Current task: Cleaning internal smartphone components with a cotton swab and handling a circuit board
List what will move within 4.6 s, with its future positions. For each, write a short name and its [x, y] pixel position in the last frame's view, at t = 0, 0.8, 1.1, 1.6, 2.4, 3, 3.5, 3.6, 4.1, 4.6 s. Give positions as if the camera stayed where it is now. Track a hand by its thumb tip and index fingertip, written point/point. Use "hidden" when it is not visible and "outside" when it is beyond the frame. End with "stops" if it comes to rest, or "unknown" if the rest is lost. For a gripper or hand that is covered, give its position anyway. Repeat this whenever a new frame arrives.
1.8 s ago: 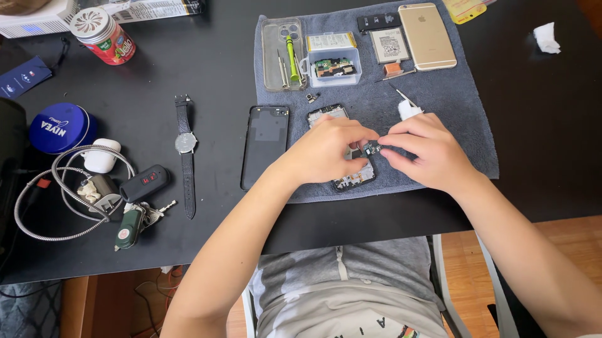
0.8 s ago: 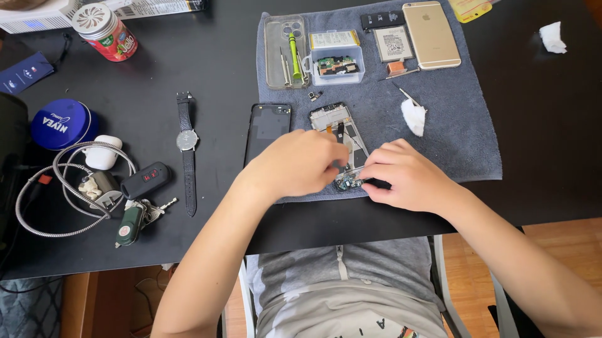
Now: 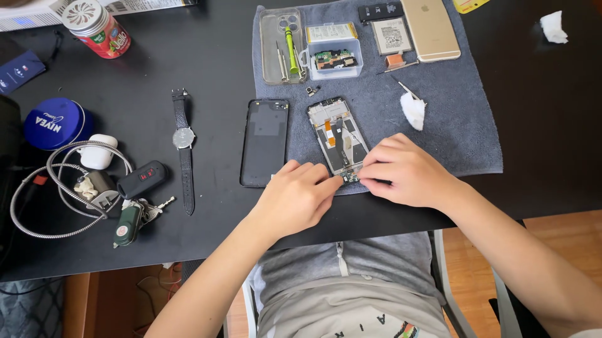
left hand: [332, 190]/[338, 184] [334, 191]/[343, 181] [332, 191]/[345, 177] [333, 191]/[344, 180] [334, 189]/[341, 170] [332, 189]/[339, 167] [332, 188]/[340, 168] [332, 188]/[341, 168] [332, 188]/[341, 171] [332, 188]/[343, 175]
right hand: [363, 176]/[365, 180] [360, 178]/[366, 184] [360, 177]/[360, 175] [360, 177]/[358, 178] [360, 177]/[348, 169] stops

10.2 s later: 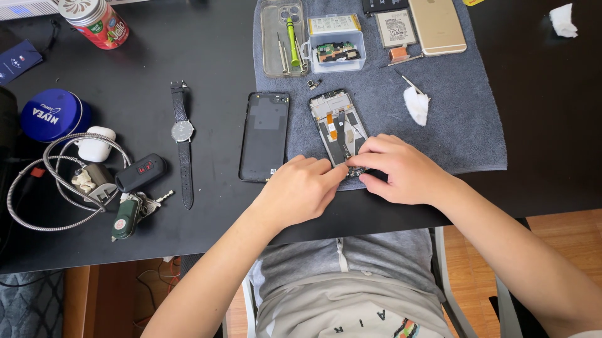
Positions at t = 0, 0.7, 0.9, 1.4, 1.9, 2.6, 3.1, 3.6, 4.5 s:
right hand: [362, 174]/[351, 167] [361, 175]/[351, 168] [362, 175]/[351, 167] [362, 175]/[352, 167] [363, 175]/[358, 167] [362, 170]/[356, 167] [362, 168]/[357, 169] [362, 168]/[356, 168] [361, 161]/[359, 166]

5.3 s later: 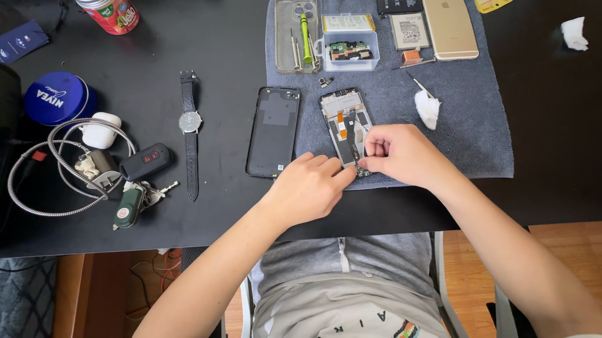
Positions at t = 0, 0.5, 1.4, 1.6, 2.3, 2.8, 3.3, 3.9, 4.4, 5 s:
left hand: [341, 182]/[354, 171] [340, 181]/[354, 167] [341, 181]/[357, 166] [341, 182]/[360, 166] [342, 182]/[357, 167] [343, 182]/[356, 170] [347, 183]/[355, 171] [352, 183]/[347, 165] [347, 176]/[348, 157] [344, 178]/[358, 164]
right hand: [365, 166]/[372, 159] [365, 166]/[367, 151] [380, 166]/[380, 153] [379, 166]/[380, 153] [380, 165]/[376, 152] [379, 165]/[375, 151] [380, 165]/[379, 152] [384, 175]/[380, 158] [383, 174]/[384, 161] [381, 175]/[373, 168]

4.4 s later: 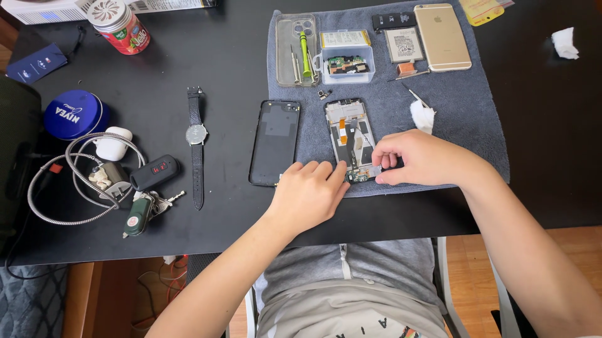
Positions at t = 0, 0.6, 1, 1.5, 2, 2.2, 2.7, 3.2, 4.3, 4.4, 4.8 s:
black plastic phone component: hidden hidden hidden hidden hidden hidden hidden hidden [365, 40] [361, 56] [384, 124]
left hand: [344, 184]/[345, 166] [342, 186]/[354, 172] [341, 186]/[358, 170] [342, 186]/[355, 175] [341, 189]/[354, 176] [338, 187]/[358, 168] [341, 189]/[348, 177] [357, 57]/[350, 61] [354, 45]/[363, 45] [360, 59]/[370, 30] [375, 123]/[375, 118]
right hand: [380, 182]/[380, 169] [377, 182]/[370, 176] [387, 169]/[376, 159] [402, 159]/[391, 149] [403, 160]/[390, 150] [403, 160]/[390, 151] [402, 156]/[392, 146] [421, 134]/[420, 126] [425, 130]/[420, 123] [424, 126]/[422, 120] [417, 120]/[426, 120]

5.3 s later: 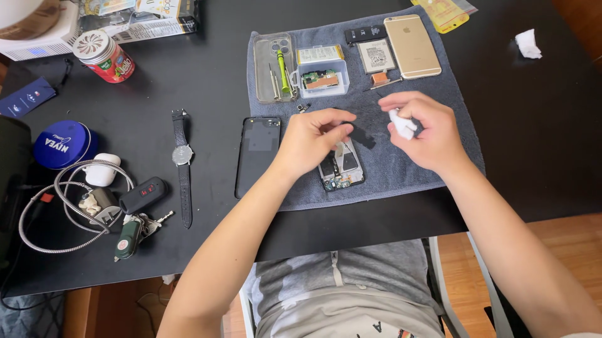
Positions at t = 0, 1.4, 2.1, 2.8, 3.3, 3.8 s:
white cotton wipe: [403, 124] [386, 96] [366, 118] [370, 115] [358, 125] [367, 117]
black plastic phone component: [360, 135] [364, 114] [366, 119] [363, 121] [370, 117] [364, 117]
left hand: [347, 129]/[352, 121] [354, 132]/[355, 111] stops
right hand: [388, 120]/[398, 128] [398, 112]/[386, 104] [377, 128]/[363, 126] [381, 126]/[368, 123] [370, 136]/[358, 134] [380, 127]/[365, 125]

